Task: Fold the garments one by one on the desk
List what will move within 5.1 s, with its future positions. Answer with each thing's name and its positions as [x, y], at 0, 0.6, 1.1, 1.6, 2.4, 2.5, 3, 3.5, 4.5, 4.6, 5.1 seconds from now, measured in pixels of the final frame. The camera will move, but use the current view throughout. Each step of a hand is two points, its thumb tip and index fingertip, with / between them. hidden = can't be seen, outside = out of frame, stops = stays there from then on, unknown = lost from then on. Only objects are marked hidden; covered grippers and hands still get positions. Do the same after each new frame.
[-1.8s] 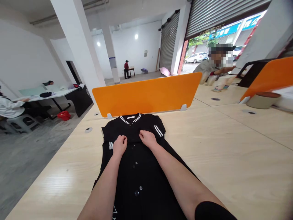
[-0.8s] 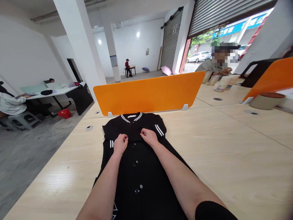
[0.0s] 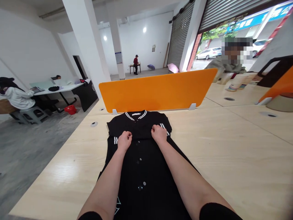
left hand: [131, 136]/[132, 136] [131, 136]/[132, 135] [130, 141]/[131, 137] [112, 144]/[108, 145] [119, 131]/[114, 129] [120, 130]/[116, 128] [122, 135]/[116, 133] [116, 141]/[115, 144] [114, 141]/[113, 145] stops
right hand: [154, 129]/[153, 130] [156, 166]/[152, 153] [157, 167]/[153, 154] [170, 140]/[172, 142] [164, 129]/[166, 128] [166, 129]/[168, 128] unknown

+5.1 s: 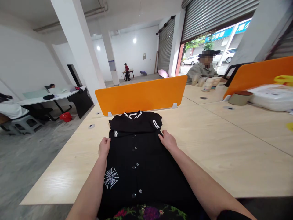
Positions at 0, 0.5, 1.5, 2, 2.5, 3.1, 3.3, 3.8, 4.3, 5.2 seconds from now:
left hand: [109, 138]/[109, 141] [114, 140]/[114, 142] [113, 142]/[110, 146] [104, 161]/[101, 164] [97, 176]/[97, 179] [94, 181]/[93, 182] [93, 182]/[91, 187] [96, 185]/[91, 183] [93, 187]/[92, 190] [92, 187]/[89, 196]
right hand: [160, 135]/[161, 135] [161, 134]/[161, 136] [163, 136]/[163, 138] [181, 158]/[179, 160] [190, 172]/[188, 173] [204, 189]/[204, 195] [207, 190]/[205, 196] [206, 193]/[204, 196] [207, 192]/[204, 193] [209, 192]/[205, 194]

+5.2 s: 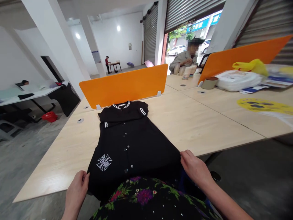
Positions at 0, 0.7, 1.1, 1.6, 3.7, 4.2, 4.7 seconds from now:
black button-up dress with white-striped trim: [128, 142] [129, 142] [128, 141] [128, 141] [127, 147] [128, 151] [128, 135]
left hand: [88, 173]/[86, 180] [91, 171]/[90, 175] [128, 164]/[126, 166] [125, 161]/[126, 165] [87, 179]/[89, 171] [80, 206]/[79, 196] [94, 144]/[99, 146]
right hand: [183, 156]/[181, 158] [175, 156]/[175, 160] [138, 170]/[134, 164] [139, 173]/[135, 166] [178, 148]/[177, 145] [200, 162]/[197, 157] [162, 126]/[161, 129]

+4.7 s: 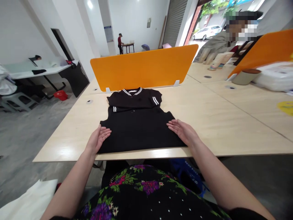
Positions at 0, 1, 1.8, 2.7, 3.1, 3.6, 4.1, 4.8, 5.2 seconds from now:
black button-up dress with white-striped trim: [136, 121] [136, 121] [136, 123] [137, 126] [137, 127] stops
left hand: [102, 124]/[106, 127] [101, 133]/[98, 135] [112, 131]/[113, 129] [115, 126]/[112, 128] [108, 125]/[106, 127] [104, 125]/[102, 127] [103, 124]/[101, 126] [103, 123]/[100, 125] [103, 129]/[100, 128]
right hand: [177, 117]/[174, 120] [180, 126]/[182, 130] [163, 127]/[160, 127] [130, 126]/[130, 123] [130, 122]/[130, 122] [125, 128]/[122, 123] [125, 126]/[126, 125] stops

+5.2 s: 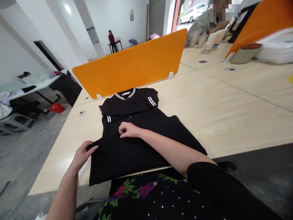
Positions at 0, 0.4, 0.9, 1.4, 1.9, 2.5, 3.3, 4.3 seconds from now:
black button-up dress with white-striped trim: [135, 138] [135, 138] [133, 135] [137, 133] [136, 132] [136, 133] [136, 135] [138, 133]
left hand: [98, 146]/[95, 145] [95, 142]/[90, 143] [112, 131]/[113, 131] [137, 128]/[135, 126] [138, 128]/[134, 129] [137, 132]/[137, 124] [139, 132]/[137, 130] [137, 134]/[137, 127]
right hand: [121, 138]/[123, 135] [122, 136]/[120, 134] [134, 131]/[134, 131] [144, 133]/[144, 134] [141, 129]/[139, 130] [140, 129]/[141, 130] [142, 131]/[142, 127] [172, 117]/[173, 119]

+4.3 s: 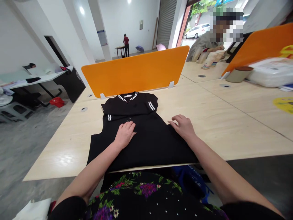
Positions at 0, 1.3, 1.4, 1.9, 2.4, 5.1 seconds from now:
black button-up dress with white-striped trim: [136, 133] [132, 148] [129, 140] [130, 125] [132, 125] [113, 142]
left hand: [136, 133]/[137, 127] [72, 182]/[85, 176] [75, 160]/[81, 158] [101, 112]/[101, 113] [126, 114]/[125, 109] [98, 152]/[90, 150]
right hand: [169, 122]/[170, 123] [206, 152]/[195, 148] [193, 129]/[191, 126] [153, 102]/[152, 102] [153, 103]/[153, 103] [119, 125]/[118, 119]

